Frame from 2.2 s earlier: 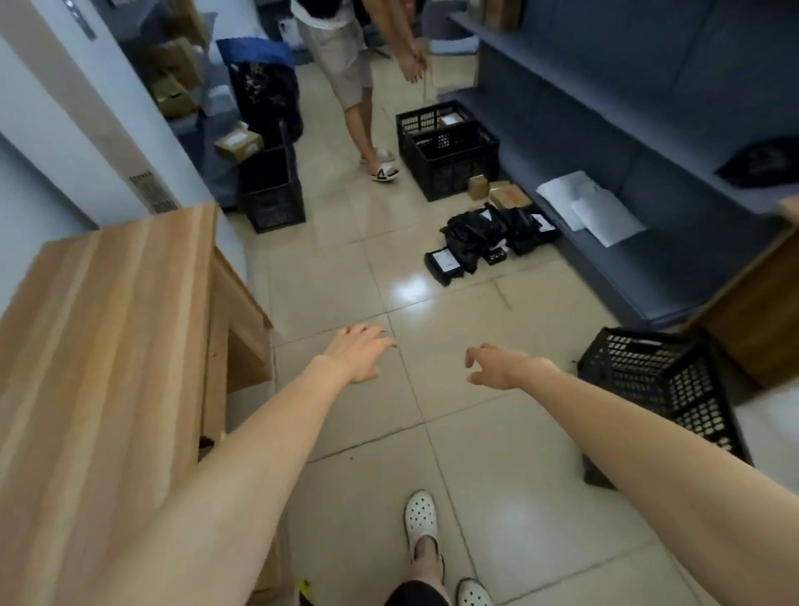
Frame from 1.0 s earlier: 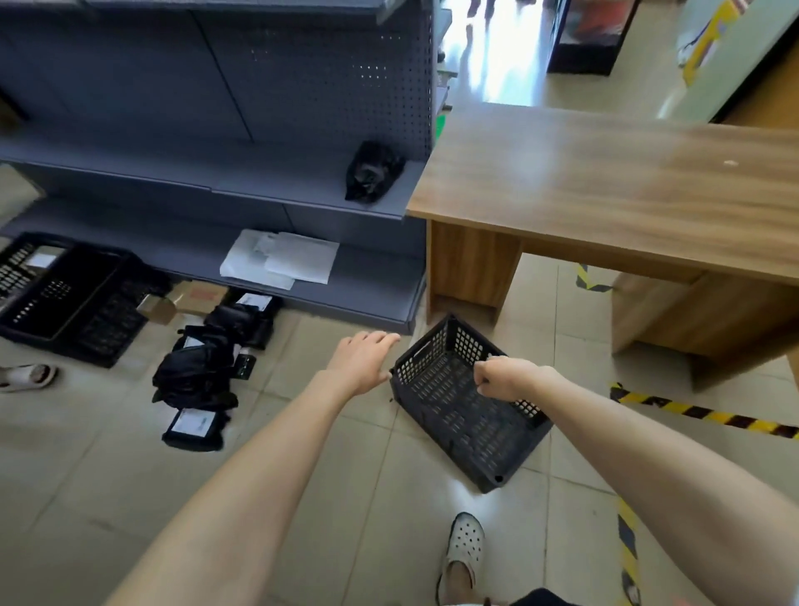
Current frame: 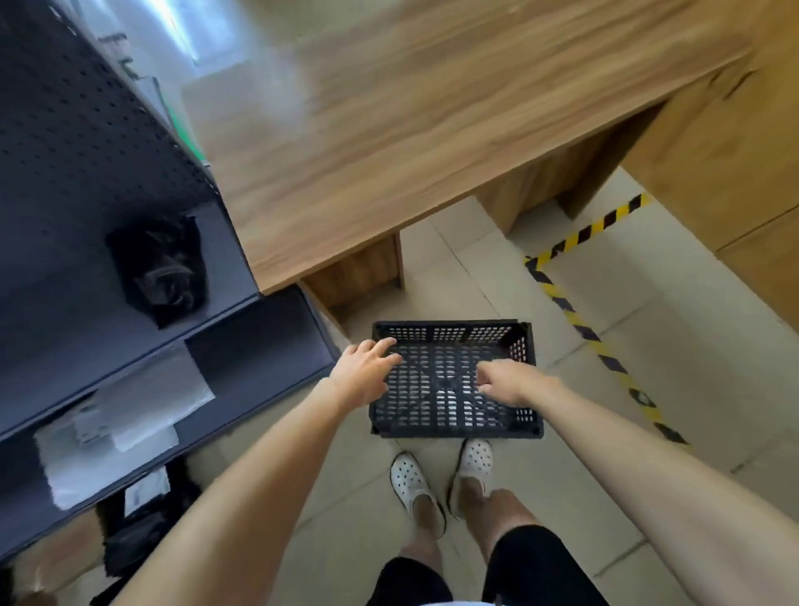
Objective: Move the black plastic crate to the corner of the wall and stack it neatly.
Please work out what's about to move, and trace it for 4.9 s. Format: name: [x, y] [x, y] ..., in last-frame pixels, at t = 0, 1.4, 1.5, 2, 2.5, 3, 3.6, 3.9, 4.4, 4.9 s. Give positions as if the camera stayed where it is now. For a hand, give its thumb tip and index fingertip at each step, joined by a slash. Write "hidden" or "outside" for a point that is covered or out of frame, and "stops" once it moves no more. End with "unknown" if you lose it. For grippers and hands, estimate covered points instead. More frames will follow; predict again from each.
black plastic crate: [454, 380] [459, 375] [456, 376] [478, 364] [553, 349] [689, 383] outside outside outside hidden
left hand: [388, 381]/[403, 352] [459, 339]/[444, 321] [456, 337]/[443, 322] [463, 324]/[459, 312] [519, 283]/[512, 267] [651, 284]/[644, 266] outside outside outside unknown
right hand: [478, 387]/[480, 382] [488, 421]/[481, 427] [489, 421]/[483, 425] [526, 410]/[530, 429] [666, 393]/[673, 410] outside outside outside outside unknown

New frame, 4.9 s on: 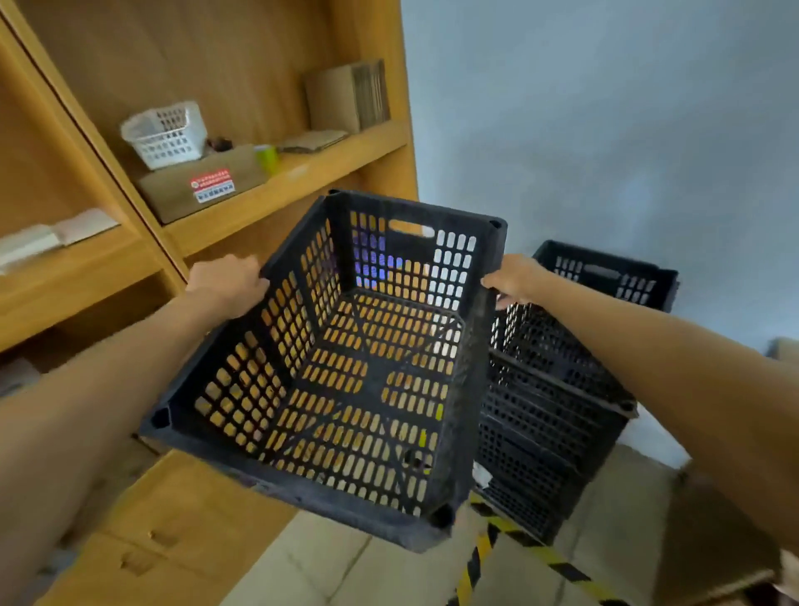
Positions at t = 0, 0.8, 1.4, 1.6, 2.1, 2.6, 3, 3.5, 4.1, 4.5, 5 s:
black plastic crate: [356, 362] [441, 216] [592, 244] [597, 271] [576, 255] [570, 256] [586, 258] [589, 258] [584, 259] [604, 237] [603, 239]
left hand: [270, 273]/[250, 274] [411, 116]/[395, 116] [545, 148]/[528, 148] [547, 179]/[529, 181] [525, 175]/[508, 181] [520, 173]/[505, 174] [524, 174]/[511, 178] [508, 190]/[512, 189] [566, 197]/[549, 170] [734, 208]/[693, 227] [717, 234]/[701, 215]
right hand: [484, 281]/[486, 289] [595, 160]/[595, 165] [786, 173]/[793, 180] [776, 200]/[784, 203] [731, 181]/[737, 186] [712, 179]/[729, 185] [720, 177]/[726, 190] [718, 183]/[750, 168] [688, 199]/[695, 191] [705, 189]/[701, 179] [707, 191]/[692, 188]

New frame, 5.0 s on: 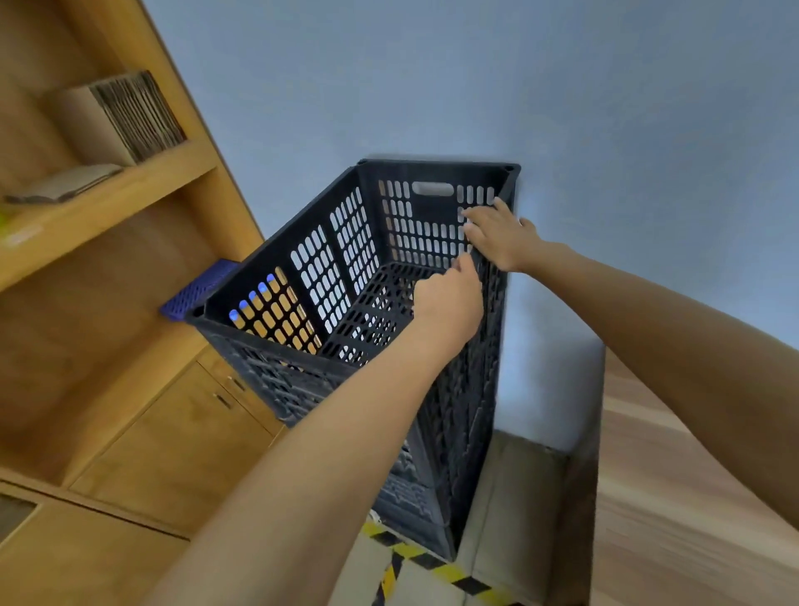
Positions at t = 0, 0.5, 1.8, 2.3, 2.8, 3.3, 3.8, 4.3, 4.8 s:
black plastic crate: [368, 294] [377, 295] [422, 295] [412, 300] [407, 296] [427, 295] [419, 303] [384, 311] [382, 334]
stack of black plastic crates: [431, 469] [431, 469] [488, 453] [472, 469] [470, 461] [488, 456] [477, 469] [431, 486] [389, 529]
left hand: [468, 283]/[455, 260] [480, 266]/[458, 258] [462, 284]/[429, 290] [468, 291]/[438, 297] [476, 285]/[440, 303] [460, 276]/[436, 317] [430, 270]/[401, 327] [362, 283]/[343, 333] [365, 326]/[348, 358]
right hand: [471, 223]/[467, 214] [465, 228]/[462, 228] [467, 271]/[480, 253] [475, 275]/[490, 255] [470, 269]/[492, 256] [468, 276]/[491, 255] [445, 282]/[473, 266] [410, 285]/[426, 264] [429, 314]/[466, 302]

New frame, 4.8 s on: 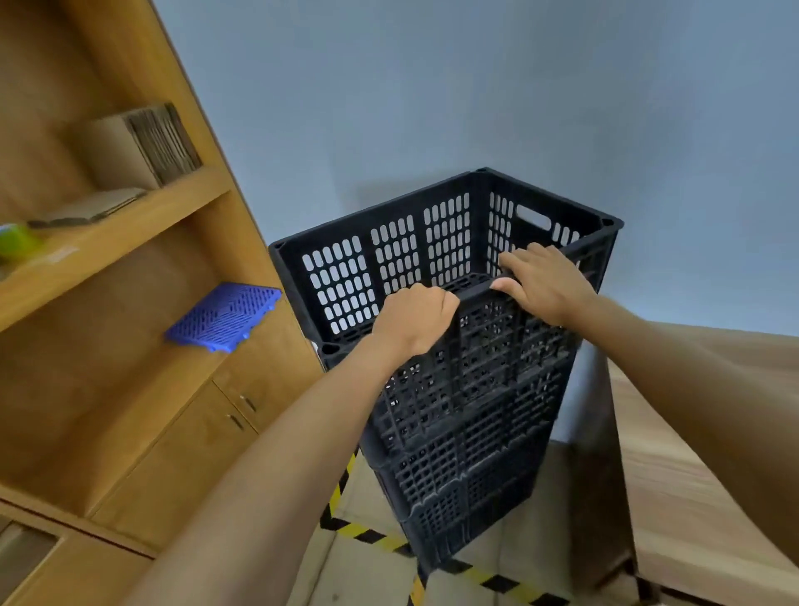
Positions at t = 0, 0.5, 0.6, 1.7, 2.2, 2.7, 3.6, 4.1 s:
black plastic crate: [449, 300] [419, 318] [418, 320] [417, 317] [412, 307] [410, 284] [414, 260] [438, 253]
stack of black plastic crates: [468, 475] [422, 494] [423, 500] [409, 485] [382, 463] [376, 423] [394, 384] [425, 380]
left hand: [437, 292]/[430, 318] [380, 300]/[359, 326] [379, 302]/[359, 330] [372, 298]/[355, 344] [366, 281]/[345, 322] [361, 251]/[340, 284] [352, 222]/[337, 252] [381, 225]/[366, 259]
right hand: [491, 278]/[510, 273] [433, 304]/[467, 300] [429, 308]/[466, 305] [440, 313]/[460, 289] [422, 301]/[460, 291] [412, 293]/[438, 267] [398, 262]/[417, 243] [433, 258]/[449, 232]

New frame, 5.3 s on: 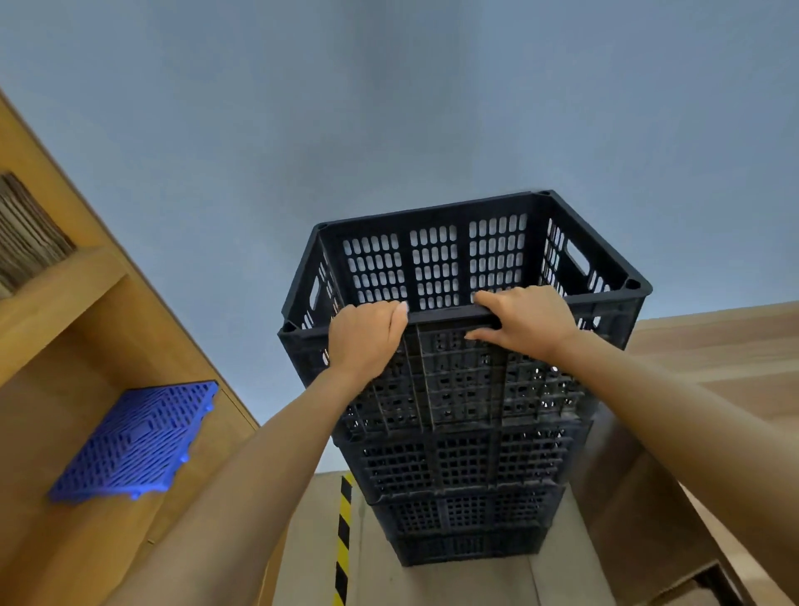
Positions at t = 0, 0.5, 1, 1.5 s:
black plastic crate: [459, 319] [452, 348] [439, 322] [442, 331]
stack of black plastic crates: [464, 494] [437, 539] [430, 494] [429, 516]
left hand: [398, 301]/[385, 335] [399, 331]/[383, 365] [397, 298]/[384, 332] [395, 308]/[382, 339]
right hand: [464, 331]/[478, 298] [460, 359]/[495, 336] [454, 323]/[491, 306] [454, 333]/[485, 307]

